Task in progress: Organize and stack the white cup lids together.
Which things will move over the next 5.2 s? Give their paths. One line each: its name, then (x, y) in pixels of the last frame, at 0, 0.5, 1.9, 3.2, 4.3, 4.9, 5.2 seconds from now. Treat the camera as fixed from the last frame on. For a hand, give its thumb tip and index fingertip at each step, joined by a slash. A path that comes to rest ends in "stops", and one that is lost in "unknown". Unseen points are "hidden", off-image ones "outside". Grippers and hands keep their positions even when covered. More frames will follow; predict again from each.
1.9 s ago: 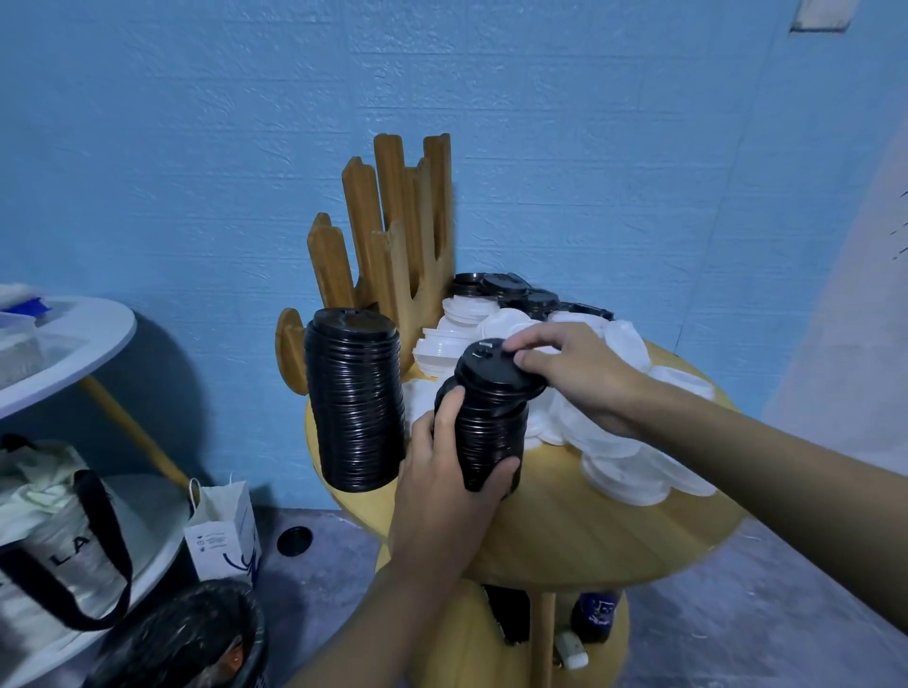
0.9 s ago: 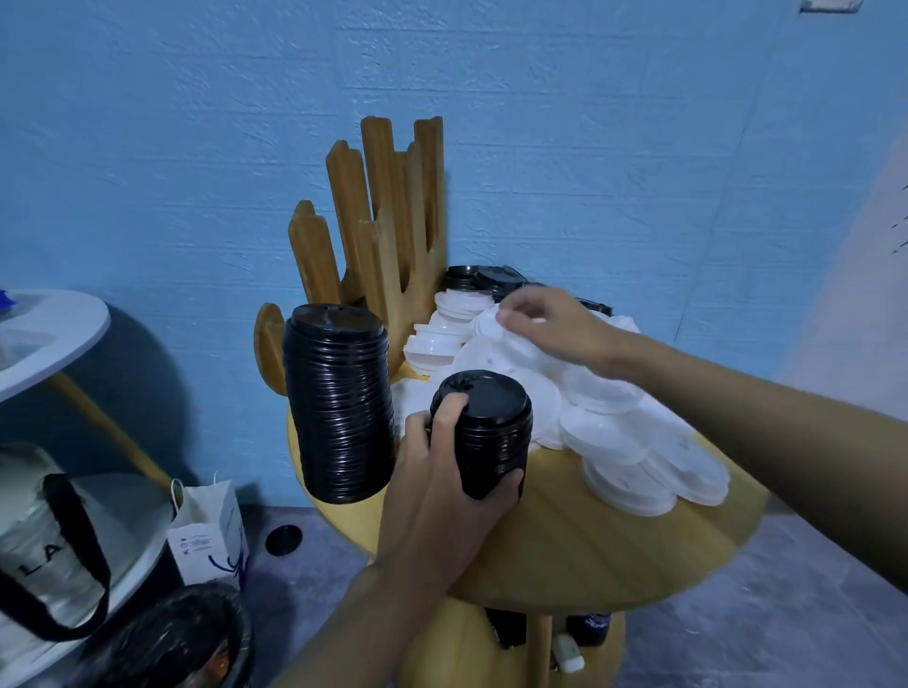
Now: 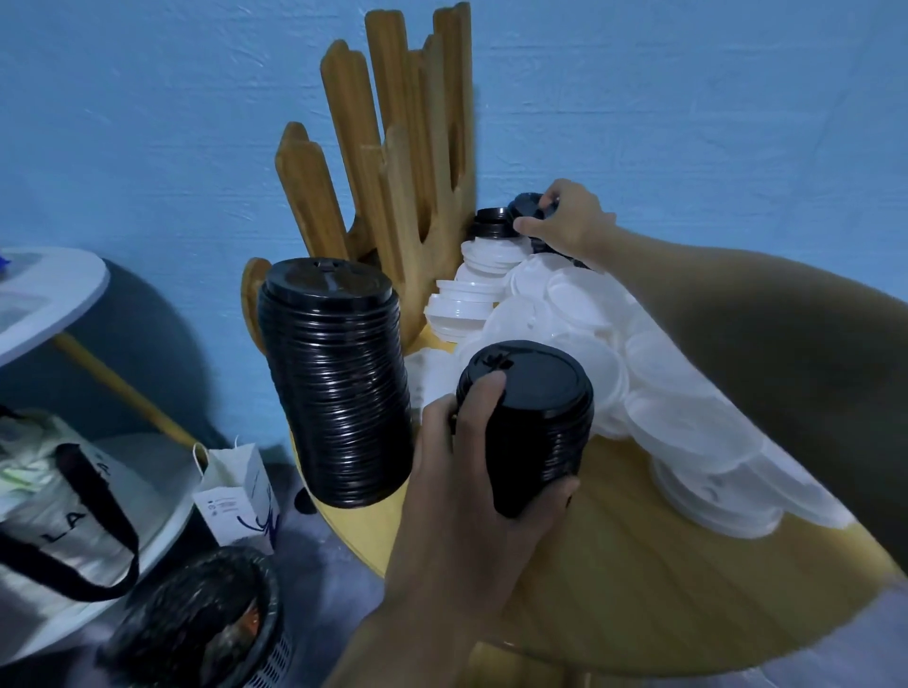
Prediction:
black cup lid: (533, 209) (548, 362) (524, 363) hidden hidden hidden hidden
black cup lid: (599, 241) (599, 241) (565, 235) (534, 368) (526, 363) (527, 366) (533, 368)
black cup lid: hidden hidden hidden (588, 262) (553, 250) (566, 222) (544, 308)
left hand: (576, 497)/(517, 382) (582, 483)/(468, 347) (583, 502)/(507, 370) (572, 479)/(488, 349) (574, 497)/(516, 383) (576, 490)/(517, 365) (574, 481)/(477, 348)
right hand: (517, 222)/(542, 211) (566, 384)/(533, 347) (549, 251)/(572, 239) (538, 408)/(501, 363) (542, 260)/(559, 257) (564, 239)/(585, 232) (575, 341)/(580, 312)

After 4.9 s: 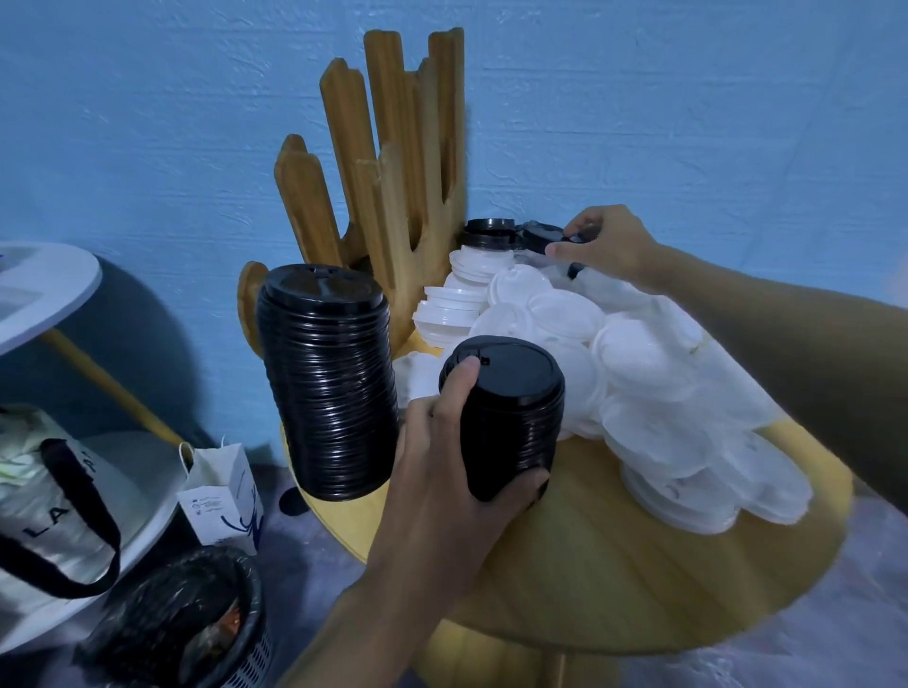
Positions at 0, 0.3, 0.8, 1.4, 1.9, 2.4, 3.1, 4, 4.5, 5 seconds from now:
short stack of black lids: (505, 423) (509, 454) (508, 535) (460, 639) (446, 647) (600, 486) stops
black cup lid: (549, 237) (521, 317) (497, 391) (450, 412) (437, 408) (505, 395) stops
black cup lid: (593, 266) (593, 266) (593, 266) (593, 266) (593, 266) (593, 266) (593, 266) (601, 266) (626, 236) (634, 241)
left hand: (547, 485)/(494, 368) (545, 477)/(459, 352) (529, 506)/(446, 371) (479, 519)/(377, 384) (456, 523)/(372, 401) (561, 452)/(543, 350) (649, 306)/(612, 264) (634, 314)/(599, 294) (634, 295)/(601, 271) (686, 274)/(647, 191)
right hand: (547, 253)/(567, 247) (548, 348)/(554, 322) (499, 413)/(495, 390) (444, 437)/(460, 398) (455, 439)/(463, 382) (621, 298)/(612, 307) (629, 257)/(622, 249) (608, 272)/(614, 277) (645, 236)/(655, 218) (675, 236)/(660, 207)

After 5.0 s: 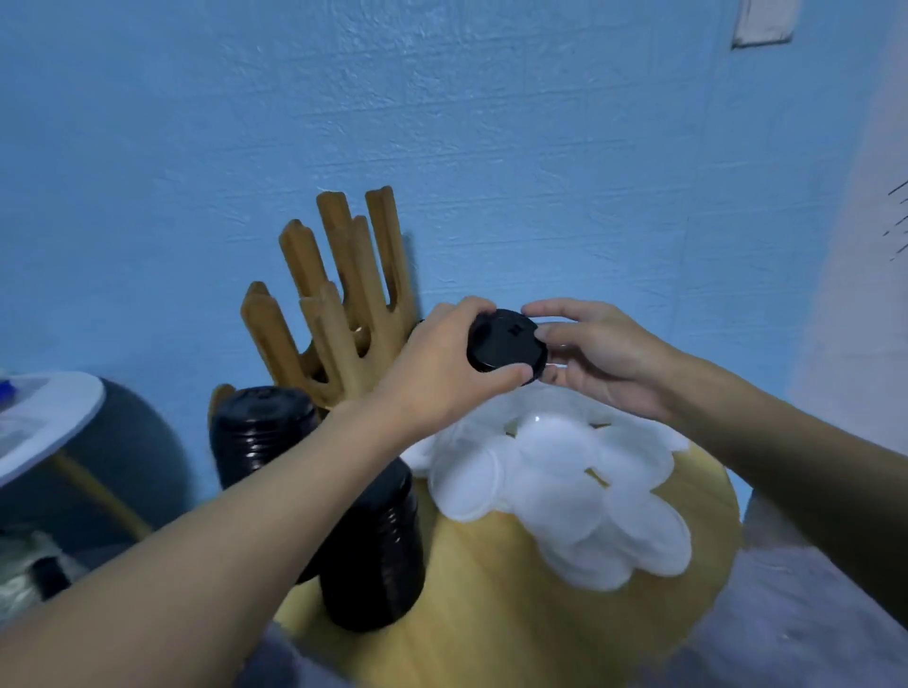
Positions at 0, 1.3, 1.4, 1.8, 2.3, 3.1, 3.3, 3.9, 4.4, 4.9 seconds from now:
short stack of black lids: (372, 553) (346, 550) (349, 547) (357, 536) stops
black cup lid: (505, 345) (349, 476) stops
stack of white lids: (585, 562) (585, 562) (585, 562) (585, 562) (585, 562) (505, 611) (511, 629) (503, 636) (518, 646) (530, 629)
white cup lid: hidden hidden hidden hidden (580, 512) (570, 561) (575, 559) (546, 584) (521, 609) (528, 606)
left hand: (532, 371)/(503, 311) (386, 580)/(289, 496) (389, 583)/(289, 496) (436, 638)/(414, 587) (543, 523)/(544, 518) (479, 610)/(476, 557) (512, 648)/(483, 580) (524, 664)/(473, 560) outside/(508, 580) (544, 656)/(507, 590)
right hand: (535, 339)/(520, 318) (319, 512)/(348, 472) (314, 512)/(347, 474) (539, 543)/(542, 506) (580, 605)/(598, 544) (584, 619)/(581, 551) (575, 598)/(582, 548) (548, 606)/(559, 564) (542, 617)/(534, 575) (646, 548)/(677, 552)

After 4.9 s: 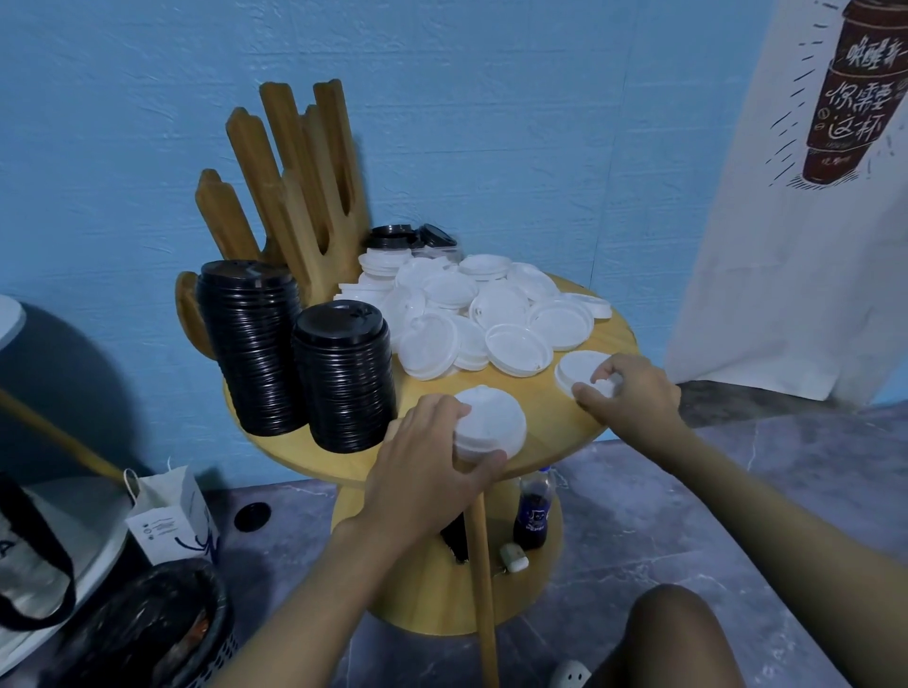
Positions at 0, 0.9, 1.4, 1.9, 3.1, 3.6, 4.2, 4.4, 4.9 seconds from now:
stack of white lids: (490, 434) (485, 427) (488, 421) (486, 418) (488, 415) (489, 415) (492, 408) stops
white cup lid: (586, 374) (485, 408) (487, 404) (487, 403) hidden hidden hidden hidden hidden
white cup lid: (518, 349) (518, 349) (533, 347) (524, 367) (480, 384) stops
white cup lid: (559, 322) (559, 322) (559, 322) (559, 322) (559, 322) (559, 322) (569, 333) (548, 335) (540, 368)
left hand: (501, 446)/(471, 412) (499, 441)/(471, 398) (505, 440)/(469, 403) (506, 438)/(470, 398) (509, 434)/(477, 374) (509, 430)/(481, 377) (505, 425)/(476, 375) stops
right hand: (574, 384)/(596, 383) (521, 374)/(524, 347) (539, 360)/(541, 356) (562, 352)/(553, 348) (499, 419)/(488, 398) (493, 416)/(498, 395) (579, 359)/(572, 359) (567, 358)/(558, 356) (584, 352)/(572, 350)

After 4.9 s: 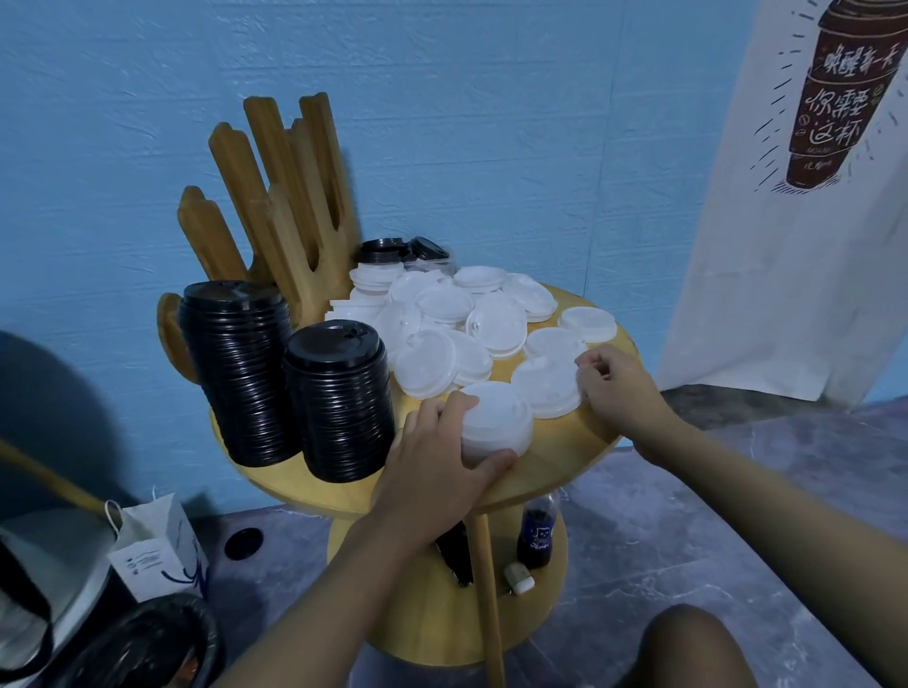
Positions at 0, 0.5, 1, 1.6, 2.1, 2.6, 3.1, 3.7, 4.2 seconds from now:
white cup lid: (546, 386) (558, 381) (507, 396) (499, 396) (503, 397) (497, 392) hidden hidden hidden
white cup lid: (553, 345) (553, 345) (553, 345) (550, 346) (548, 369) (531, 378) (503, 387) stops
white cup lid: (587, 325) (587, 325) (587, 325) (587, 325) (587, 325) (587, 325) (587, 325) (588, 321) (559, 357)
left hand: (510, 445)/(477, 394) (511, 442)/(475, 392) (518, 445)/(462, 382) (515, 438)/(483, 382) (517, 436)/(481, 383) (520, 433)/(466, 375) (517, 426)/(470, 362) (515, 427)/(480, 377) (512, 427)/(475, 375)
right hand: (587, 366)/(574, 363) (544, 395)/(562, 370) (504, 423)/(494, 392) (541, 363)/(551, 333) (538, 383)/(546, 367) (517, 393)/(526, 370) (484, 428)/(483, 380) (557, 346)/(571, 320) (548, 367)/(559, 361)

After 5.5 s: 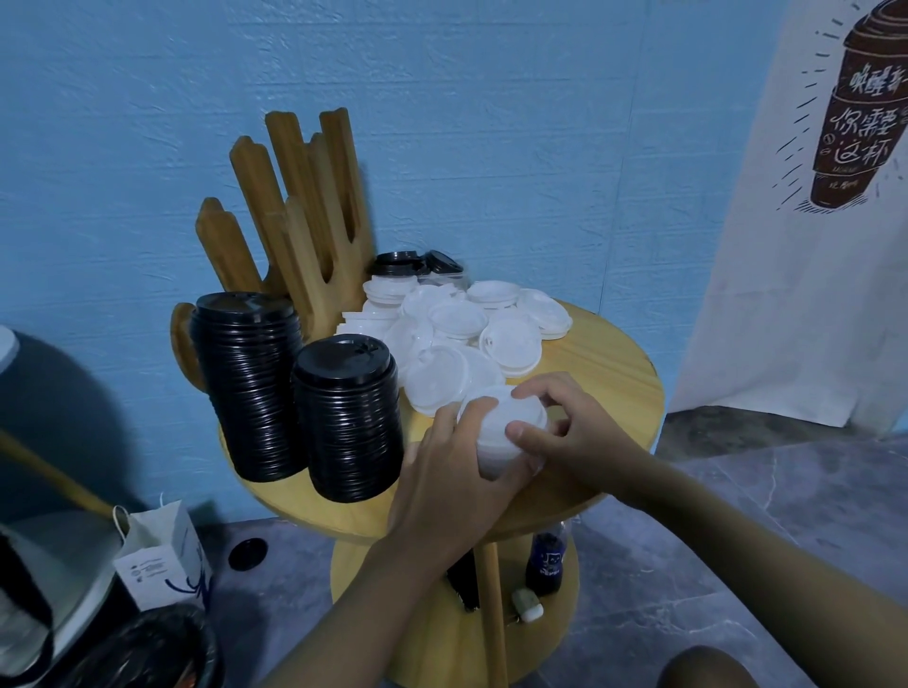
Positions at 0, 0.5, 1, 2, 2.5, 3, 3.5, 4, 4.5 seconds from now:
stack of white lids: (505, 441) (498, 434) (496, 434) (496, 445) (491, 436) (489, 433) (487, 433) (490, 441) (494, 432)
white cup lid: (436, 377) (436, 376) (472, 349) (489, 415) (484, 415) (481, 414) (480, 413) hidden hidden
white cup lid: (481, 372) (481, 372) (481, 372) (481, 372) (481, 372) (479, 363) (496, 337) (483, 408) (488, 406)
left hand: (537, 447)/(496, 391) (525, 453)/(482, 398) (526, 453)/(483, 400) (528, 449)/(489, 393) (514, 448)/(480, 395) (514, 450)/(474, 398) (518, 456)/(476, 397) (524, 445)/(448, 382) (518, 452)/(479, 388)
right hand: (502, 422)/(507, 397) (448, 361)/(456, 344) (499, 333)/(496, 317) (496, 428)/(487, 394) (531, 397)/(509, 386) (477, 386)/(472, 346) (495, 355)/(494, 332) (489, 430)/(467, 400) (525, 364)/(540, 340)

